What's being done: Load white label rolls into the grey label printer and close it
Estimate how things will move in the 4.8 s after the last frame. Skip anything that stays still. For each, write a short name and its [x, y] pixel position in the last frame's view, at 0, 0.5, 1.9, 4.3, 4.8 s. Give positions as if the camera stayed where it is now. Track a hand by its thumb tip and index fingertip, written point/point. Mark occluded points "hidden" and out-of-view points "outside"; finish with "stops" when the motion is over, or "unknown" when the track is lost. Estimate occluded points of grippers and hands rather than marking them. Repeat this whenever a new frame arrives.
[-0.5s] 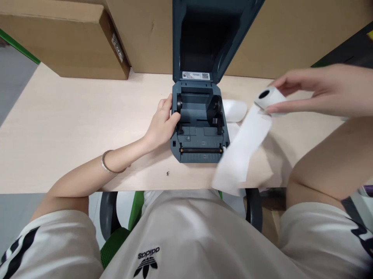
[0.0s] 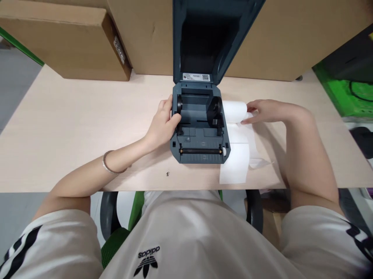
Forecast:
large white label roll: [234, 112] hidden [199, 110] stops
grey label printer lid: [209, 34] [209, 34] [209, 34] [198, 117] [198, 78]

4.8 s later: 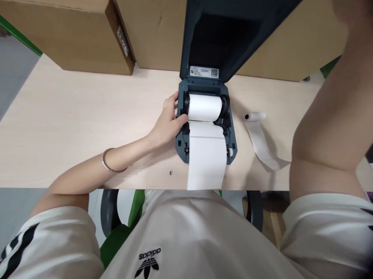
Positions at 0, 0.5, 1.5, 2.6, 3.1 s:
small white label roll: [255, 116] [255, 116] hidden [284, 99] [198, 113]
large white label roll: [205, 108] [205, 108] [258, 104] [241, 112] [241, 112]
grey label printer lid: [212, 75] [212, 35] stops

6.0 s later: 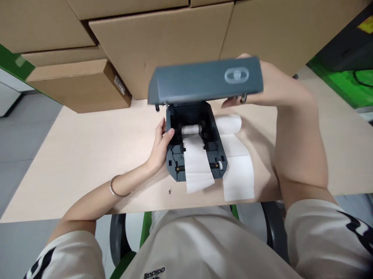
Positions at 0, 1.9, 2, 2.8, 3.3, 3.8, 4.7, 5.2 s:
small white label roll: [191, 130] [252, 116] [246, 118] hidden hidden [233, 121] stops
large white label roll: [228, 124] [228, 124] [228, 124] [224, 122] [236, 113] [194, 122] [194, 126] [194, 126]
grey label printer lid: [204, 81] [187, 61] stops
left hand: [173, 127]/[166, 117] [173, 135]/[178, 118] [172, 135]/[177, 117] [173, 136]/[178, 120] [175, 135]/[179, 122] [175, 134]/[177, 117] stops
right hand: [216, 104]/[207, 78] [244, 123]/[247, 118] [245, 123]/[244, 121] [225, 135]/[213, 124] [237, 143]/[220, 104] [200, 135]/[180, 108] [175, 179]/[178, 142] [172, 193]/[177, 149]

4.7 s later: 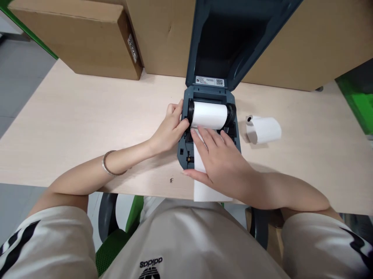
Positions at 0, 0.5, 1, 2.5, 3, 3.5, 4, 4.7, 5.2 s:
large white label roll: [209, 115] [209, 115] [209, 115] [209, 115] [209, 115] [209, 115] [209, 115] [205, 115] [279, 104]
grey label printer lid: [232, 37] [232, 37] [232, 37] [217, 125] [216, 126] [235, 104] [232, 35] stops
left hand: [186, 121]/[192, 104] [186, 121]/[191, 101] [184, 107]/[194, 101] [196, 105]/[200, 106] [195, 101]/[205, 102] [175, 93]/[198, 97] [186, 127]/[191, 100] [185, 125]/[188, 103] [186, 124]/[192, 104]
right hand: [178, 169]/[188, 131] [173, 182]/[186, 138] [224, 128]/[223, 92] [228, 119]/[250, 124] [234, 141]/[248, 135] [246, 113]/[266, 108] [236, 79]/[236, 77] [201, 126]/[196, 106] [260, 128]/[261, 93]

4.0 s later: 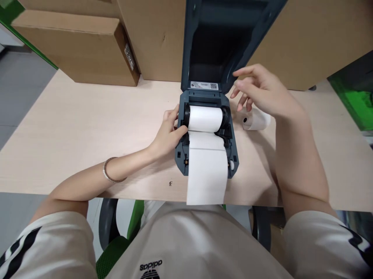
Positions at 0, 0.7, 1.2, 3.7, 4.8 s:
small white label roll: [252, 121] [252, 121] hidden [235, 105] [203, 123]
large white label roll: [205, 119] [202, 117] [272, 104] hidden [244, 122]
right hand: [230, 82]/[230, 80] [199, 128]/[193, 109] [255, 129]/[255, 94] [228, 117]/[235, 99] [217, 167]/[217, 173]

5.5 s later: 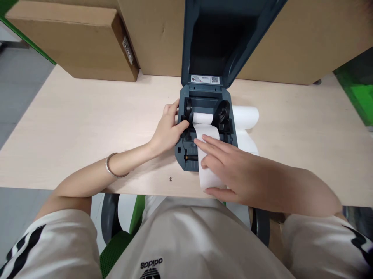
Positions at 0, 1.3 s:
left hand: [184, 124]/[185, 98] [192, 124]/[185, 100]
right hand: [203, 182]/[198, 164] [209, 173]/[195, 140]

